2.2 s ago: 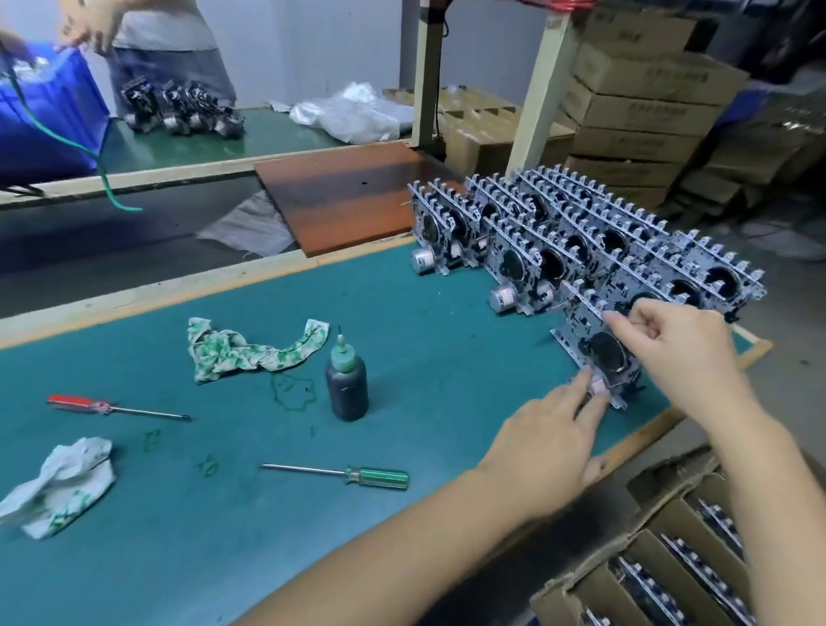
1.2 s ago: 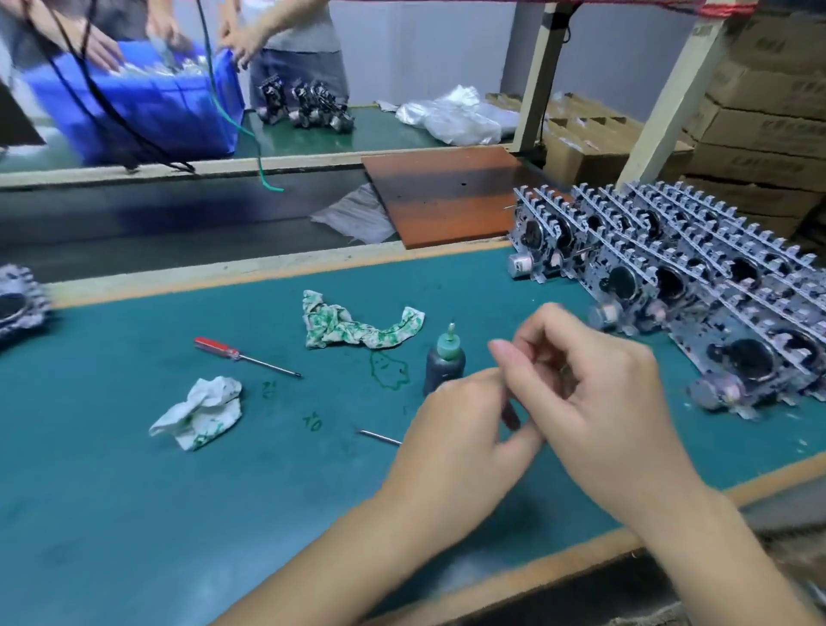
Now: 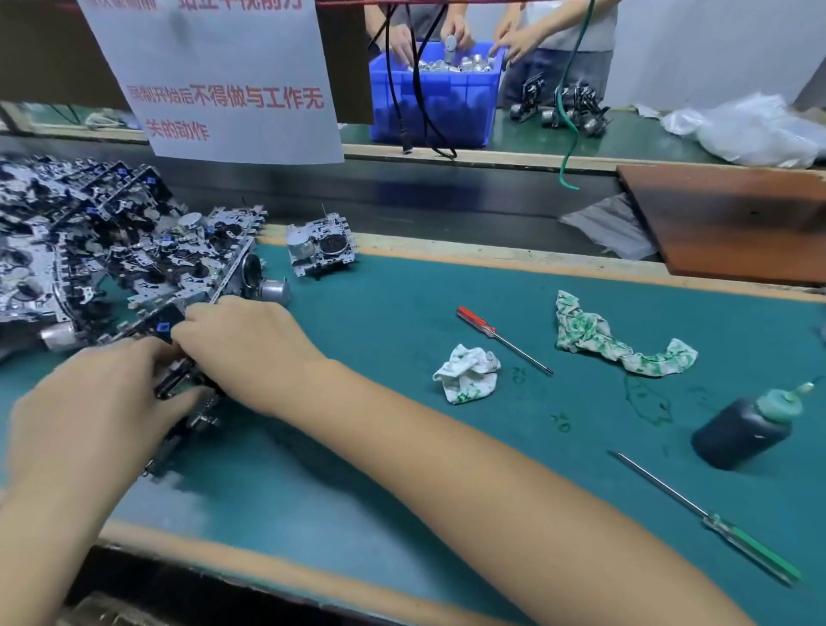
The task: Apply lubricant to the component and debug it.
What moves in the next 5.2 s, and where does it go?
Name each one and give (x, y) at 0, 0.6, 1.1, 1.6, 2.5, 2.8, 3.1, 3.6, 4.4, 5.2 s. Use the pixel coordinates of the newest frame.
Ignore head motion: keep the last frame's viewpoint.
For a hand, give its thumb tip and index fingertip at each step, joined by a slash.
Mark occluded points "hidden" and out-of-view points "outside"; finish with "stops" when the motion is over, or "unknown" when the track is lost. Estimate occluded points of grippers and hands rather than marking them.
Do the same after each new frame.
metal cassette mechanism with motor: (178, 381) (558, 411) (604, 475) (606, 472) (616, 479) (619, 479) (615, 481) (623, 482) (617, 485) (617, 485)
dark lubricant bottle with green nozzle: (745, 431) (745, 431) (745, 431) (745, 431) (745, 431) (743, 421) (743, 383) (764, 364) (655, 384) (654, 384)
left hand: (191, 396)/(170, 372) (554, 442)/(541, 436) (579, 566)/(576, 392) (584, 556)/(576, 385) (585, 571)/(578, 383) (582, 570)/(576, 386) (573, 557)/(570, 383) (632, 436)/(592, 395) (582, 420)/(583, 404) (581, 419)/(581, 401)
right hand: (187, 341)/(163, 337) (579, 451)/(584, 436) (632, 540)/(632, 512) (645, 522)/(633, 512) (726, 448)/(816, 434) (696, 428)/(725, 410) (737, 373)/(757, 353) (812, 326)/(749, 330) (639, 342)/(649, 376) (639, 344)/(642, 372)

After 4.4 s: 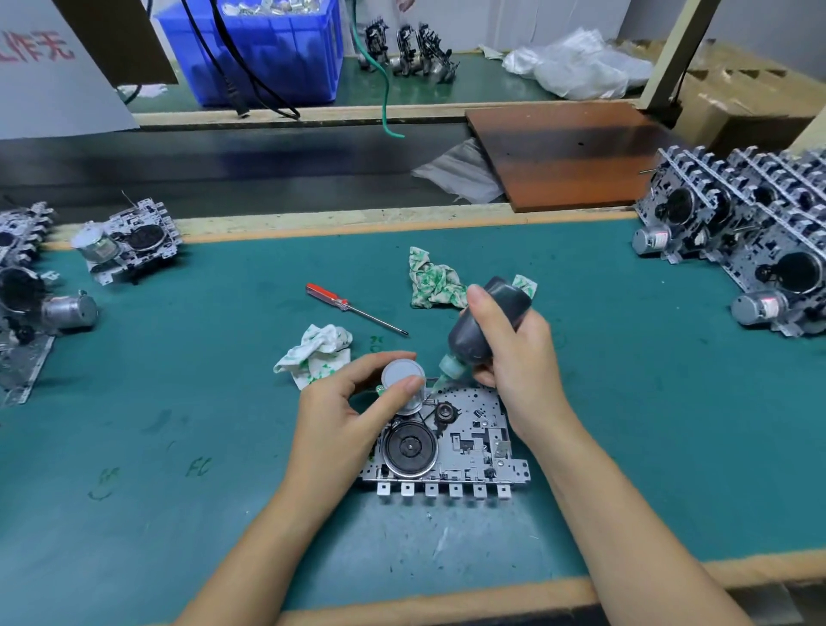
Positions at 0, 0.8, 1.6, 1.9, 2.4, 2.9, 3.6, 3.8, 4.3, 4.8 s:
metal cassette mechanism with motor: (445, 439) (445, 439) (389, 343) (385, 357) (389, 363) (385, 365) (427, 408) (430, 411) (417, 417) (424, 409)
dark lubricant bottle with green nozzle: (485, 325) (485, 326) (564, 302) (506, 325) (491, 334) (489, 337) (527, 324) (524, 335) stops
green-handled screwdriver: (547, 442) (547, 442) (547, 442) (547, 442) (547, 442) (547, 442) (547, 442) (547, 442) (520, 426) (499, 413)
left hand: (417, 379)/(421, 362) (416, 379)/(419, 360) (401, 331)/(434, 322) (400, 356)/(390, 365) (414, 364)/(419, 356) (418, 383)/(442, 335) (411, 356)/(412, 339) (429, 373)/(415, 338) (417, 389)/(412, 356) (332, 325)/(425, 378)
right hand: (465, 287)/(478, 320) (464, 289)/(473, 317) (606, 256)/(561, 281) (522, 278)/(489, 305) (479, 285)/(467, 313) (485, 298)/(476, 314) (502, 333)/(525, 300) (493, 348)/(528, 314) (426, 483)/(418, 324) (432, 515)/(385, 446)

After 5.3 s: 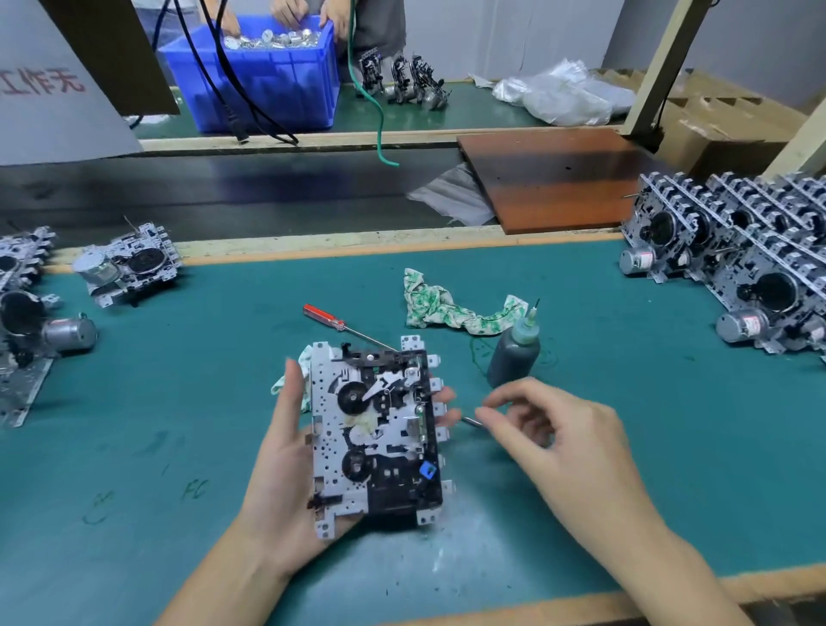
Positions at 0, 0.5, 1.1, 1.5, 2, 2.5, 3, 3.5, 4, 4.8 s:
metal cassette mechanism with motor: (377, 432) (382, 450) (386, 450) (391, 451) (394, 442) (385, 453) (415, 463) (419, 453) (426, 445) (431, 450)
green-handled screwdriver: (475, 422) (477, 460) (529, 522) (537, 510) (546, 521) (487, 409) (503, 420) stops
left hand: (326, 351)/(427, 384) (337, 384)/(425, 412) (340, 382)/(427, 415) (347, 381)/(428, 409) (333, 378)/(428, 406) (342, 364)/(438, 415) (365, 352)/(374, 437) (424, 532)/(344, 533) (424, 535)/(339, 510) (412, 503)/(329, 522)
right hand: (468, 426)/(481, 422) (436, 436)/(460, 501) (419, 450)/(479, 517) (422, 452)/(499, 498) (456, 415)/(503, 484) (495, 407)/(480, 434) (466, 500)/(503, 470) (459, 487)/(504, 466) (453, 489)/(512, 479) (462, 505)/(511, 479)

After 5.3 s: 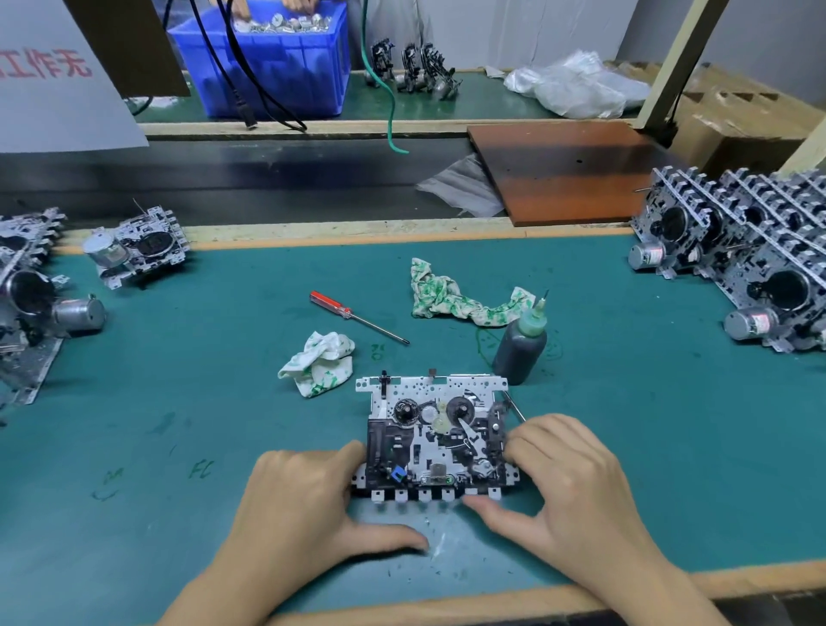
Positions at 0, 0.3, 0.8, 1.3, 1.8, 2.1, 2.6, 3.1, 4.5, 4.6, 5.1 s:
metal cassette mechanism with motor: (434, 435) (437, 446) (434, 444) (434, 439) (437, 447) (432, 459) (416, 457) (447, 451) stops
left hand: (435, 538)/(345, 492) (426, 542)/(348, 521) (425, 503)/(335, 508) (431, 503)/(340, 501) (437, 514)/(355, 514) (413, 488)/(361, 489) (369, 426)/(320, 484) (467, 434)/(481, 417) (467, 435)/(494, 398) (465, 434)/(493, 391) (464, 434)/(488, 414)
right hand: (463, 483)/(514, 470) (459, 492)/(520, 468) (460, 495)/(515, 474) (458, 498)/(514, 477) (464, 494)/(522, 474) (488, 472)/(523, 483) (488, 415)/(504, 491) (447, 470)/(448, 426) (471, 482)/(463, 418) (460, 477)/(452, 404) (447, 472)/(442, 416)

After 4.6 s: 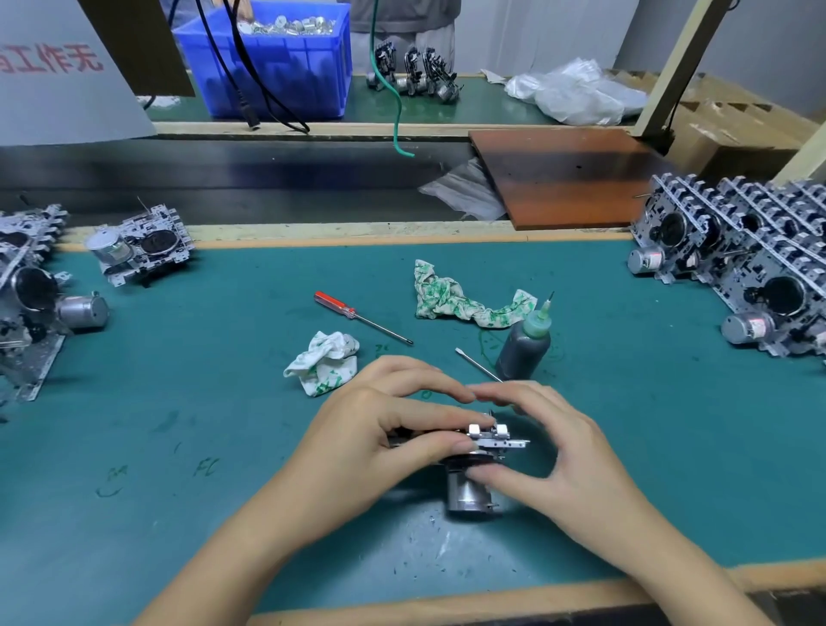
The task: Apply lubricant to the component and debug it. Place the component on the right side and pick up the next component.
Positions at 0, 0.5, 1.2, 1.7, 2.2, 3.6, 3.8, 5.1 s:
metal cassette mechanism with motor: (458, 448) (459, 450) (464, 451) (454, 449) (702, 455) outside outside hidden
metal cassette mechanism with motor: hidden hidden hidden hidden hidden hidden outside (253, 412)
left hand: (474, 432)/(501, 390) (473, 432)/(495, 412) (478, 430)/(506, 395) (457, 444)/(464, 398) (655, 395)/(635, 387) (594, 359)/(604, 354) (324, 371)/(343, 375) (278, 448)/(296, 403)
right hand: (467, 475)/(459, 403) (454, 470)/(449, 415) (495, 461)/(492, 448) (469, 433)/(505, 418) (691, 426)/(752, 457) (600, 340)/(612, 361) (302, 378)/(326, 376) (328, 403)/(335, 389)

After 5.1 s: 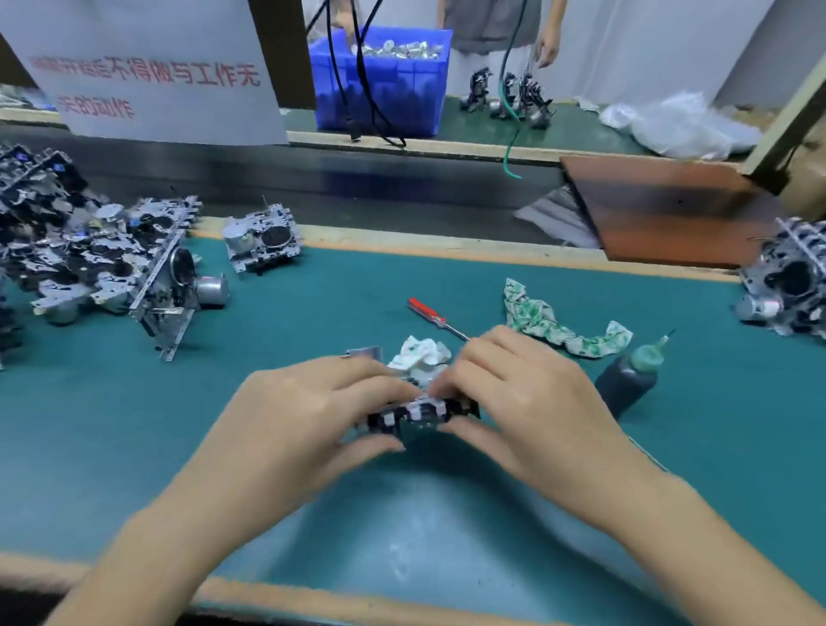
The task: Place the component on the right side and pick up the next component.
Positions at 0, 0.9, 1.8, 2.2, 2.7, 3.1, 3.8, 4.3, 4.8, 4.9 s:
metal cassette mechanism with motor: (413, 403) (555, 442) (550, 440) (531, 437) (526, 432) (518, 431) (522, 431) (555, 446) (567, 445) (566, 447)
dark lubricant bottle with green nozzle: (629, 379) (629, 379) (652, 381) (635, 422) (609, 444) (576, 445) (585, 447) (610, 356) (585, 362) (583, 362)
left hand: (406, 440)/(415, 401) (518, 525)/(516, 375) (528, 543)/(514, 372) (528, 541)/(511, 368) (529, 538)/(510, 369) (526, 536)/(511, 368) (528, 535)/(511, 368) (521, 542)/(521, 379) (525, 546)/(516, 370) (523, 545)/(516, 373)
right hand: (439, 405)/(448, 394) (596, 460)/(578, 459) (630, 393)/(656, 358) (656, 400)/(625, 397) (617, 408)/(593, 415) (564, 423)/(564, 422) (570, 418)/(575, 424) (626, 312)/(604, 332) (580, 320)/(578, 343) (578, 322)/(578, 345)

